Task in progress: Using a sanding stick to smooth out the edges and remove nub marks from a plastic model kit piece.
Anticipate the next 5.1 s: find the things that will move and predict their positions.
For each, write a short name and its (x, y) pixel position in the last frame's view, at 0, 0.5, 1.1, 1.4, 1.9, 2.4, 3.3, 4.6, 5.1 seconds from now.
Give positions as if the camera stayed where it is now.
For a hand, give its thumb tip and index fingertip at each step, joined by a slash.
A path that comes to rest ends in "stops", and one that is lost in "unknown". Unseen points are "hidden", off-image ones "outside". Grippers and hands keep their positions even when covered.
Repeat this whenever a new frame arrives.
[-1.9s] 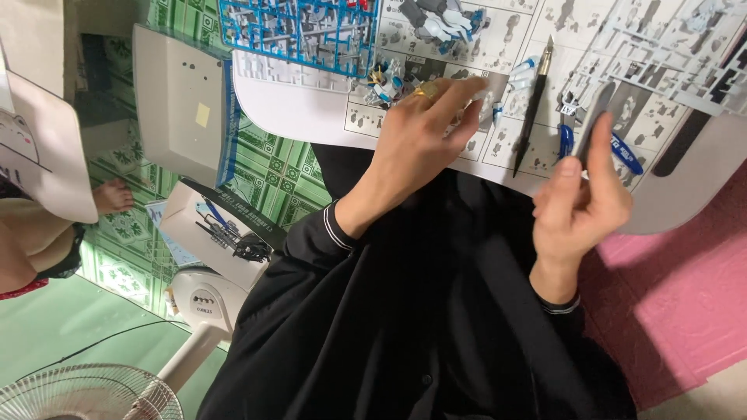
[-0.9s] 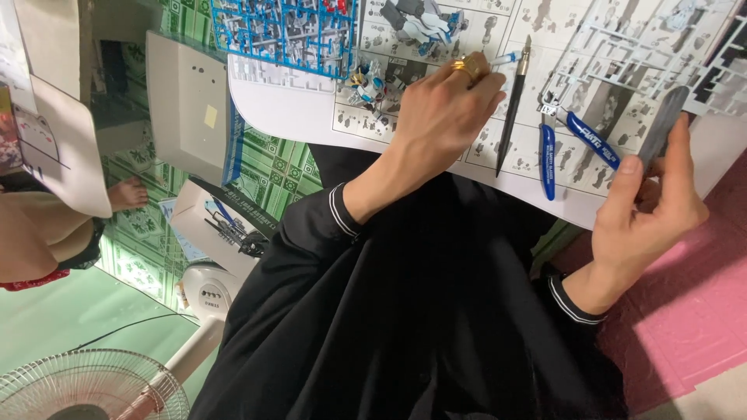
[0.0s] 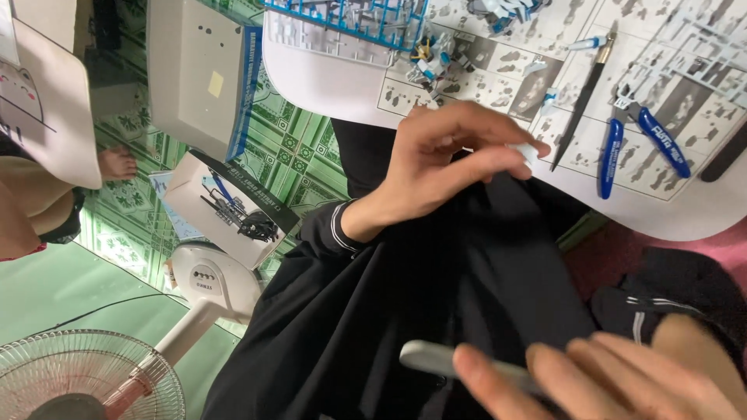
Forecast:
grey sanding stick: (490, 371) (443, 295) (569, 186) (565, 169) (556, 156) (544, 139) (555, 168) (539, 159) (532, 155)
small white plastic model piece: (525, 154) (518, 174) (528, 181) (529, 157) (531, 147) (518, 134) (532, 160) (520, 160) (515, 157)
left hand: (510, 165)/(518, 144) (505, 187)/(502, 168) (505, 191)/(510, 178) (512, 175)/(519, 156) (515, 168)/(521, 159) (501, 153)/(506, 146) (511, 172)/(513, 165) (504, 171)/(509, 169) (496, 167)/(502, 162)
right hand: (500, 357)/(504, 345) (502, 300)/(453, 280) (567, 214)/(570, 184) (557, 199)/(561, 165) (545, 191)/(555, 152) (532, 174)/(540, 137) (554, 193)/(566, 146) (534, 182)/(545, 141) (528, 179)/(537, 139)

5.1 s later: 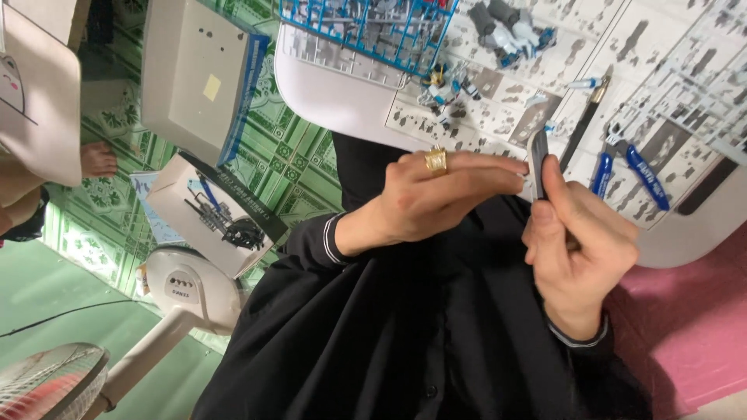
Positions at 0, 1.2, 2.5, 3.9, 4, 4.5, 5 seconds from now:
grey sanding stick: (538, 177) (541, 173) (549, 179) (560, 154) (559, 156) (571, 161) (581, 219)
small white plastic model piece: (525, 178) (535, 187) (538, 184) (550, 170) (547, 163) (559, 176) (556, 206)
left hand: (506, 187)/(514, 183) (511, 188)/(526, 184) (519, 194)/(531, 189) (527, 175)/(541, 172) (521, 172)/(539, 169) (530, 182)/(545, 180) (536, 213)/(546, 200)
right hand: (534, 200)/(543, 163) (540, 199)/(549, 162) (543, 210)/(557, 173) (555, 179)/(569, 140) (551, 182)/(565, 144) (566, 194)/(588, 147) (574, 236)/(584, 205)

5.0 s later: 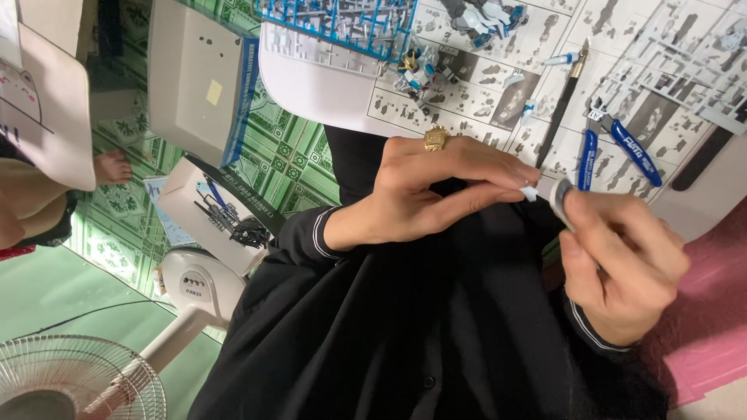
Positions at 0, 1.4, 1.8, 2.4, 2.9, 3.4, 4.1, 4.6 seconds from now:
grey sanding stick: (566, 208) (555, 206) (559, 210) (561, 204) (553, 199) (550, 191) (634, 108) (686, 120)
small white plastic model piece: (529, 192) (506, 189) (505, 191) (505, 184) (502, 184) (498, 179) (491, 189) (436, 159)
left hand: (511, 200)/(517, 186) (486, 196)/(493, 183) (485, 195)/(492, 184) (487, 188)/(493, 180) (482, 189)/(489, 178) (480, 183)/(483, 174) (474, 202)/(472, 191) (426, 158)/(425, 150)
right hand: (560, 225)/(568, 193) (542, 207)/(529, 193) (548, 214)/(530, 195) (550, 209)/(531, 189) (543, 205)/(525, 185) (542, 197)/(524, 170) (635, 130)/(649, 79) (686, 134)/(695, 113)

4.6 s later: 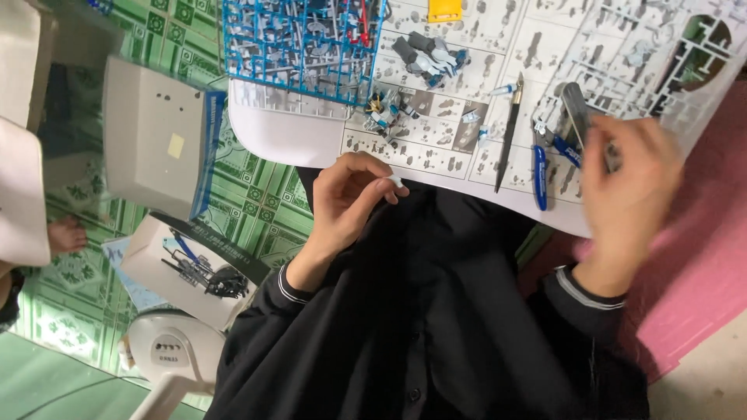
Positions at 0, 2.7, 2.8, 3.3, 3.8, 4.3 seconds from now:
grey sanding stick: (585, 126) (528, 124) stops
black sanding stick: hidden (641, 226) (595, 233) (548, 230) (545, 228) (541, 224)
small white plastic model piece: (396, 182) (465, 209) (461, 213) (437, 212) stops
left hand: (387, 183)/(385, 175) (450, 222)/(452, 215) (446, 221)/(449, 221) (422, 223)/(427, 223) (425, 220)/(428, 217) (429, 217)/(429, 211)
right hand: (593, 136)/(595, 119) (616, 237)/(632, 199) (597, 233)/(608, 209) (551, 231)/(552, 213) (546, 224)/(548, 210) (545, 216)/(547, 205)

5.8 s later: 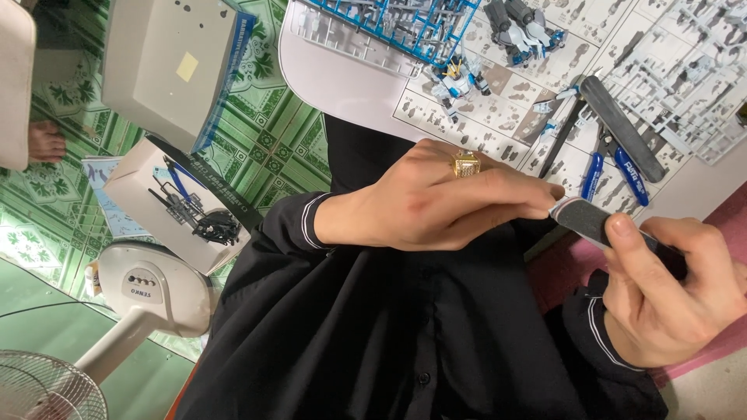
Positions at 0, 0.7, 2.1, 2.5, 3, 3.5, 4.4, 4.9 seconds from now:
black sanding stick: (619, 237) (618, 237) (615, 238) (694, 240) (678, 250) (679, 273) (609, 228) (610, 220)
small white plastic model piece: (553, 209) (551, 208) (551, 209) (564, 214) (555, 210) (554, 204) (562, 219) (563, 223)
left hand: (539, 212)/(547, 198) (536, 209)/(545, 192) (537, 210)/(545, 196) (539, 217)/(552, 210) (545, 209)/(554, 217) (547, 231)/(566, 193) (540, 228)/(563, 213) (552, 248)/(566, 219)
right hand: (601, 227)/(617, 214) (604, 228)/(615, 216) (598, 230)/(609, 215) (623, 241)/(652, 205) (562, 217)/(560, 200) (543, 214)/(569, 195) (588, 224)/(623, 198) (591, 228)/(625, 194)

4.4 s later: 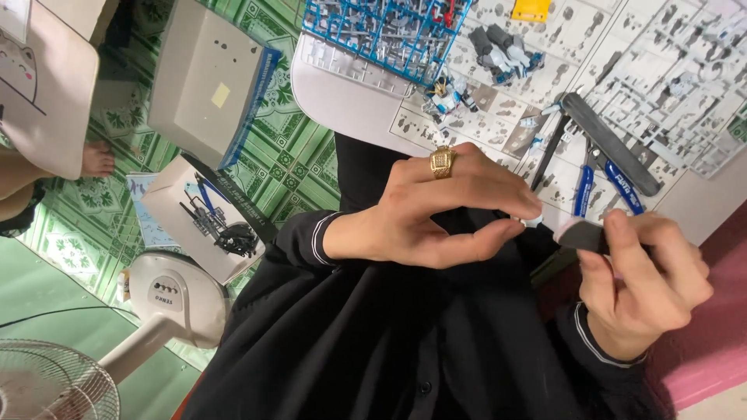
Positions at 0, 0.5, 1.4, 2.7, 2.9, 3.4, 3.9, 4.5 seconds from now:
black sanding stick: (598, 240) (595, 231) (599, 244) (586, 239) (581, 237) (608, 239) (620, 235) (622, 232)
small white plastic model piece: (531, 220) (530, 223) (534, 214) (534, 210) (536, 211) (544, 213) (547, 215) (547, 206)
left hand: (515, 230)/(528, 213) (524, 247)/(529, 218) (512, 222)/(519, 214) (525, 230)/(534, 198) (523, 233)/(536, 200) (525, 226)/(533, 205) (530, 220)/(534, 206) (530, 216)/(541, 199)
right hand: (578, 237)/(608, 211) (579, 239)/(607, 206) (563, 245)/(585, 207) (570, 242)/(611, 198) (568, 245)/(594, 211) (588, 233)/(590, 222) (603, 231)/(587, 217) (607, 230)/(593, 213)

